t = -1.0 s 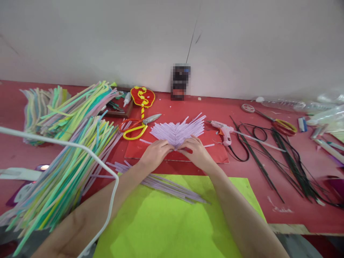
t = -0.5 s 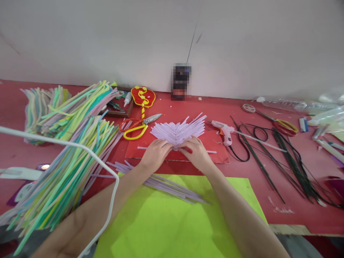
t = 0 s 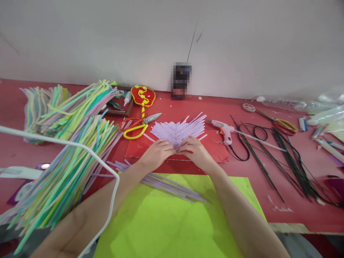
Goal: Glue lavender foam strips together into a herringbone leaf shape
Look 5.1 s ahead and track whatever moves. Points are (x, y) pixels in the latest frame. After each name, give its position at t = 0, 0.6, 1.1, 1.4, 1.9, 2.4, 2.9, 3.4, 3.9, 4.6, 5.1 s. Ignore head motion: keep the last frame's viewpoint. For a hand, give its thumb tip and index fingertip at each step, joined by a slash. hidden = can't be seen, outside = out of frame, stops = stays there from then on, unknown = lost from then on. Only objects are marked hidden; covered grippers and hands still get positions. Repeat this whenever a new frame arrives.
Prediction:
left hand: (173, 154)/(175, 155) (174, 158)/(176, 158) (173, 157)/(175, 157) (175, 158)/(175, 158) (175, 158)/(174, 159) (172, 150)/(172, 150) (173, 152)/(176, 144) (170, 150)/(176, 144) (168, 149)/(175, 144) (170, 150)/(176, 145) (149, 135)/(154, 126)
right hand: (178, 151)/(177, 154) (179, 154)/(179, 157) (180, 153)/(178, 156) (179, 156)/(177, 158) (178, 158)/(177, 160) (179, 151)/(176, 155) (179, 151)/(177, 154) (180, 149)/(179, 151) (179, 149)/(178, 151) (185, 142)/(181, 141) (185, 141)/(181, 141)

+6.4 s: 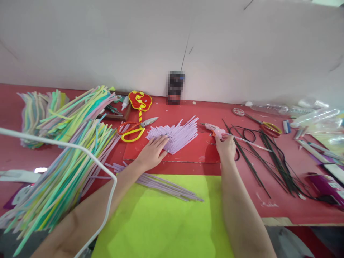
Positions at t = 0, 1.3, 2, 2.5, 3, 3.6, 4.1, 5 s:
pink hot glue gun: (218, 132) (207, 129) (201, 141) (198, 144) (196, 145) (195, 145) (198, 145) (202, 144)
left hand: (166, 151)/(169, 139) (167, 154)/(170, 151) (170, 148)/(171, 146) (170, 154)/(171, 151) stops
right hand: (217, 137)/(222, 138) (202, 139)/(209, 136) (199, 151)/(204, 145) (198, 154)/(202, 147) (197, 154)/(199, 147) (197, 154)/(199, 148) (199, 155)/(201, 148) (203, 154)/(205, 148)

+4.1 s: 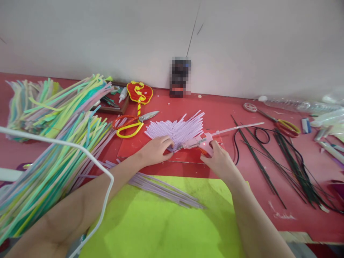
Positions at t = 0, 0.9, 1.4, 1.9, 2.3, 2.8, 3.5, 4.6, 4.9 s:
pink hot glue gun: (202, 143) (207, 143) (210, 142) (213, 141) (214, 141) (217, 140) (220, 139) (222, 138) (226, 137)
right hand: (204, 155)/(206, 147) (207, 154)/(211, 147) (209, 154)/(213, 147) (211, 152)/(215, 146) (213, 152)/(217, 146) (215, 151)/(218, 146) (217, 151)/(220, 145) (219, 148)/(224, 142) (221, 148)/(227, 143)

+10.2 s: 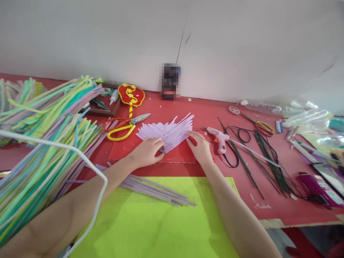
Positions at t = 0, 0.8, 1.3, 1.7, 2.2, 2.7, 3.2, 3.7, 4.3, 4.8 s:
right hand: (190, 139)/(186, 134) (189, 138)/(185, 134) (191, 138)/(186, 133) (186, 140)/(181, 137) (186, 139)/(182, 137) (178, 146)/(174, 142) (171, 150)/(168, 148) (171, 150)/(167, 148) (170, 150)/(167, 148) (180, 143)/(176, 141)

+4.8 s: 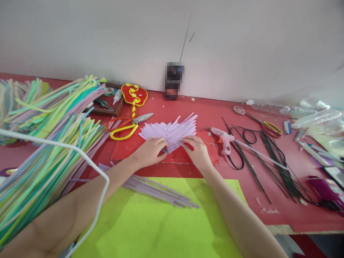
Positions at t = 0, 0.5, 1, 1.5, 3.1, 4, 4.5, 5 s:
pink hot glue gun: (224, 138) (224, 138) (224, 138) (224, 138) (224, 137) (226, 129) hidden hidden
left hand: (166, 152)/(167, 151) (165, 152)/(167, 151) (166, 152)/(166, 151) (165, 152)/(166, 151) (165, 153)/(166, 151) (155, 141)/(162, 139) (150, 149)/(156, 146) (146, 145)/(153, 142)
right hand: (183, 143)/(179, 141) (184, 142)/(184, 137) (190, 139)/(193, 131) (182, 147)/(186, 136) (223, 140)/(227, 146) (228, 136)/(229, 136) unknown

